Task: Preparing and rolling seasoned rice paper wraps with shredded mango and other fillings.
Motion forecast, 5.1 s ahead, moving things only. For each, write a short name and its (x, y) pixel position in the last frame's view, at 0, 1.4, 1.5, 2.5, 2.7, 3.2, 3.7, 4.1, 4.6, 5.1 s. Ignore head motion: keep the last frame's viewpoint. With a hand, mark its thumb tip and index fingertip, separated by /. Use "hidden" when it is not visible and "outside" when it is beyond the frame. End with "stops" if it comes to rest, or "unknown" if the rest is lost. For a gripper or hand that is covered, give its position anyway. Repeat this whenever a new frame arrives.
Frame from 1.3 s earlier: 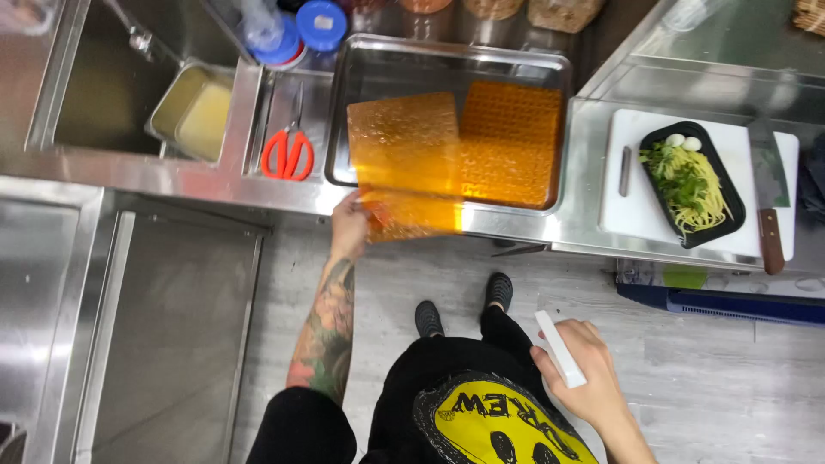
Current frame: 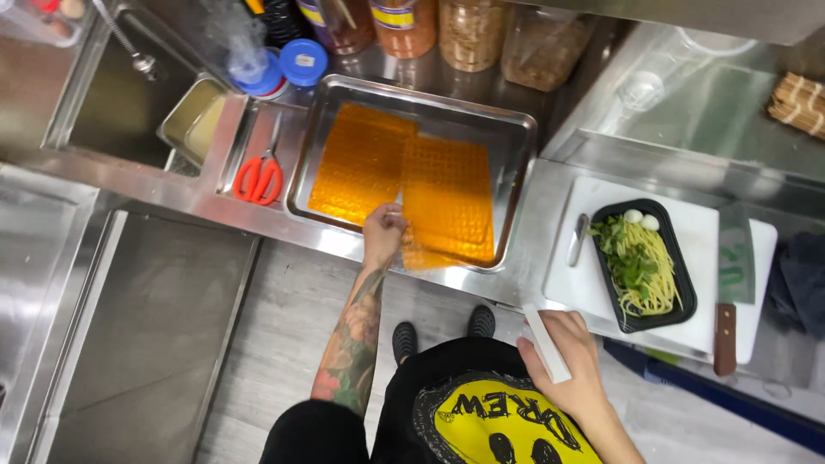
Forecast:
orange rice paper sheet: (361, 164) (361, 164) (361, 164) (361, 164) (361, 164) (361, 164) (361, 164) (361, 164) (330, 186) (318, 211)
orange rice paper sheet: (447, 202) (300, 260) (301, 258) (328, 251) (330, 247) (244, 292) (253, 302) (402, 242) (395, 215) (395, 215)
white spray bottle: (547, 343) (423, 401) (442, 390) (388, 441) (424, 418) outside outside (509, 407) (488, 413) (384, 355)
left hand: (399, 217)/(403, 212) (310, 295)/(308, 287) (309, 292)/(307, 285) (328, 280)/(328, 268) (327, 279)/(328, 268) (318, 278)/(330, 274) (310, 283)/(346, 285) (373, 250)/(377, 245) (353, 221)/(345, 213) (273, 247)/(278, 237)
right hand: (525, 342)/(528, 320) (408, 412)/(413, 398) (424, 399)/(433, 388) (362, 435)/(367, 416) (408, 426)/(418, 413) outside/(393, 450) outside/(424, 454) (485, 401)/(494, 385) (465, 405)/(476, 390) (364, 357)/(372, 337)

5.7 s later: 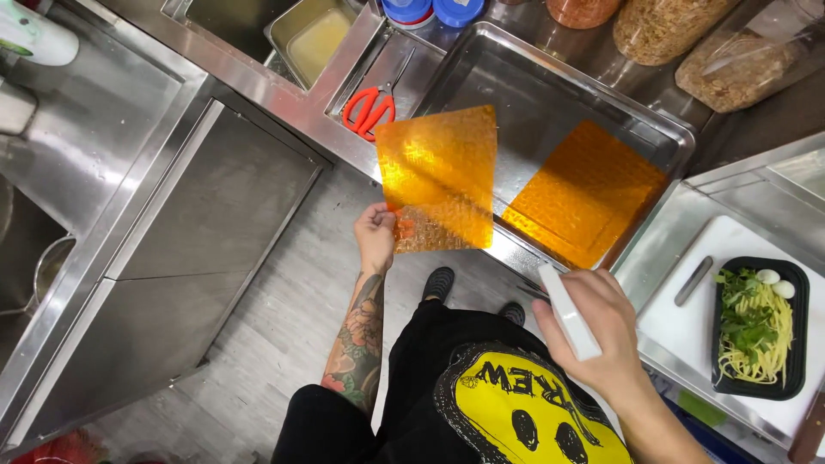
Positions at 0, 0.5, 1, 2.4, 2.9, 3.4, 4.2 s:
orange rice paper sheet: (438, 178) (446, 165) (462, 140) (464, 150) stops
white spray bottle: (569, 312) (562, 330) (596, 366) hidden hidden hidden hidden
black plastic food tray: (761, 326) (761, 326) (761, 326) (761, 326) (761, 326) (761, 326) (742, 317)
left hand: (390, 212)/(394, 205) (397, 201)/(399, 195) (411, 172)/(414, 164) (528, 211)/(537, 187) (493, 238)/(486, 211) (500, 225)/(494, 206) (521, 221)/(521, 193)
right hand: (538, 304)/(546, 284) (545, 337)/(551, 324) (568, 359)/(579, 338) unknown

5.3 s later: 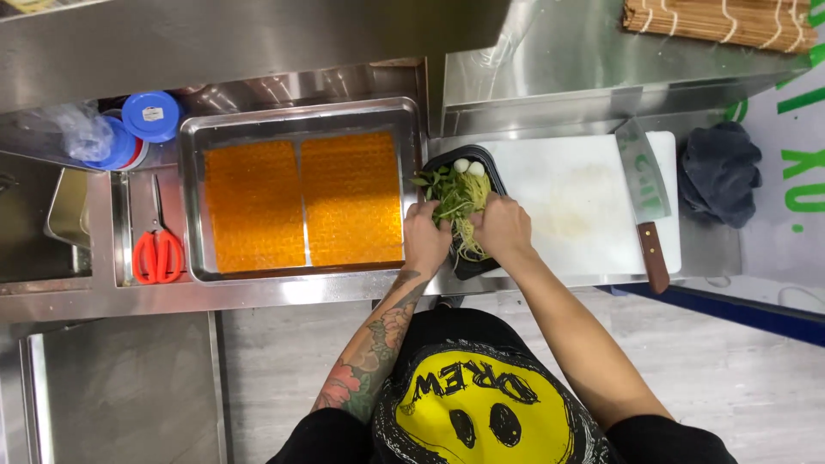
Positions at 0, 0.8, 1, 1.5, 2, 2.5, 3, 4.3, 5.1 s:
black plastic food tray: (465, 210) (475, 217) (476, 215) (467, 210) (460, 203) (430, 211) (417, 193) (443, 211) (443, 185)
bunch of green herbs: (450, 193) (450, 193) (450, 193) (453, 195) (392, 152) (351, 126) (328, 77) stops
bunch of shredded mango: hidden hidden hidden hidden hidden hidden hidden (448, 165) (169, 200)
left hand: (441, 221)/(437, 202) (446, 222)/(439, 205) (456, 229)/(437, 198) (457, 216)/(444, 166) (379, 160)/(384, 143) (345, 103)/(344, 94) (383, 181)/(379, 172) (390, 185)/(388, 162) (139, 228)/(122, 217)
right hand: (474, 218)/(490, 211) (501, 222)/(500, 216) (504, 219)/(501, 212) (473, 235)/(485, 206) (461, 231)/(478, 196) (435, 236)/(448, 209) (393, 198)/(416, 164) (441, 181)/(447, 181) (185, 211)/(193, 201)

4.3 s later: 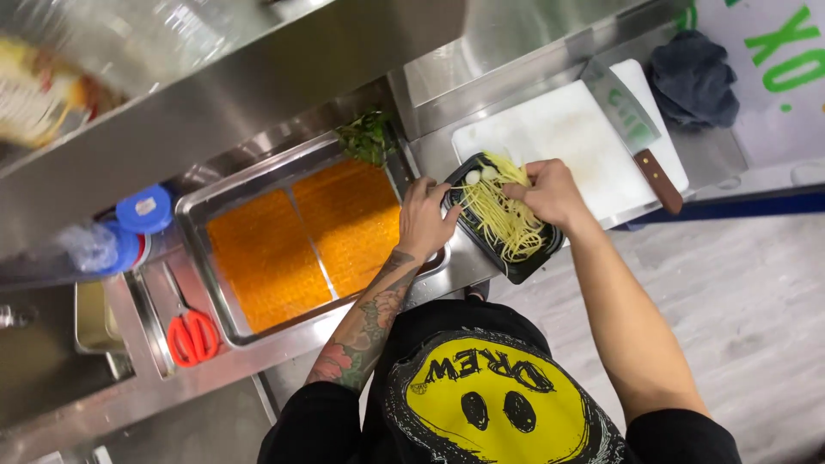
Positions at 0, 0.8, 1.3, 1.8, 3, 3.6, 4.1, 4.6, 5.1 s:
black plastic food tray: (503, 217) (482, 199) stops
bunch of shredded mango: (507, 174) (263, 285) (240, 295) (232, 298) (237, 291) (270, 281) (245, 291) (254, 286) (257, 290)
left hand: (456, 209)/(447, 189) (239, 318)/(223, 314) (229, 315)/(212, 294) (225, 313)/(209, 295) (224, 300)/(228, 290) (263, 297)/(256, 276) (232, 305)/(226, 288) (239, 303)/(233, 293) (244, 307)/(236, 293)
right hand: (505, 190)/(509, 188) (280, 291)/(283, 280) (265, 288)/(256, 276) (249, 289)/(243, 282) (260, 297)/(260, 290) (290, 274)/(288, 269) (273, 285)/(265, 278) (288, 272)/(288, 266) (483, 215)/(489, 212)

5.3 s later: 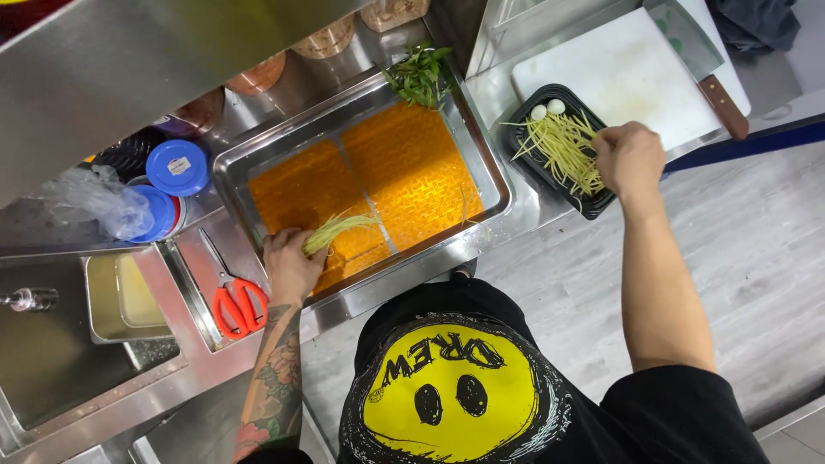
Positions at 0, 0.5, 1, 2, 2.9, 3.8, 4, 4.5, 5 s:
bunch of shredded mango: (335, 232) (324, 231) (321, 229) (304, 237) (286, 245) (316, 224) (311, 224) (318, 224) (332, 220)
pinch of shredded mango: (596, 142) (364, 187) (331, 217) hidden hidden hidden hidden hidden hidden
left hand: (322, 247)/(312, 233) (317, 250)/(299, 225) (316, 246)/(302, 213) (306, 244)/(299, 226) (269, 261)/(264, 249) (309, 238)/(299, 214) (319, 247)/(303, 203) (295, 245)/(291, 247) (333, 228)/(327, 217)
right hand: (596, 140)/(600, 138) (390, 189)/(388, 184) (352, 232)/(342, 205) (323, 237)/(310, 227) (282, 227)/(283, 224) (343, 216)/(343, 210) (332, 216)/(334, 212) (350, 226)/(347, 222) (360, 211)/(346, 198)

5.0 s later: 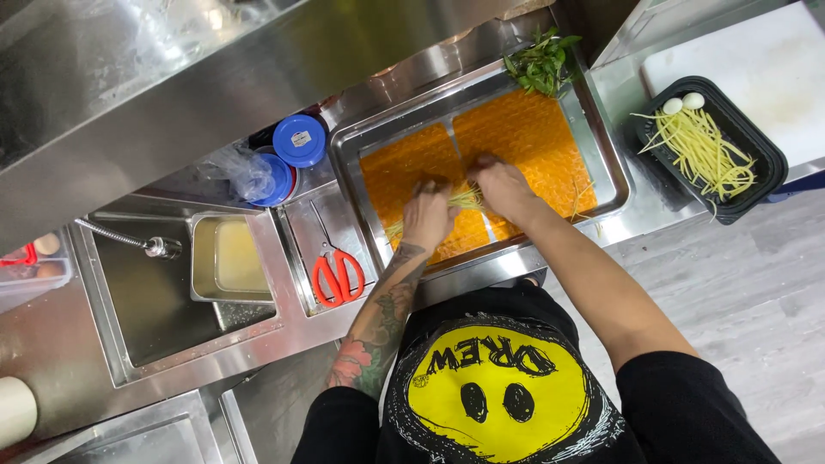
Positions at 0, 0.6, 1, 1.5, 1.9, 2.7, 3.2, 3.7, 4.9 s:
bunch of shredded mango: (454, 201) (454, 201) (446, 203) (447, 221) (432, 229) (423, 226) (419, 229) (423, 225) (427, 226)
bunch of shredded mango: hidden hidden hidden (702, 159) (729, 161) (499, 210) (513, 207) (520, 206) (505, 209)
left hand: (456, 209)/(450, 198) (453, 213)/(445, 197) (430, 218)/(427, 200) (510, 225)/(496, 202) (487, 226)/(489, 193) (490, 233)/(481, 210) (490, 228)/(481, 202) (481, 223)/(478, 206) (497, 222)/(496, 204)
right hand: (482, 195)/(469, 181) (478, 203)/(463, 184) (472, 210)/(471, 193) (710, 181)/(725, 178) (772, 172)/(778, 164) (519, 211)/(515, 195) (572, 173)/(579, 163) (578, 170)/(583, 168) (530, 220)/(522, 205)

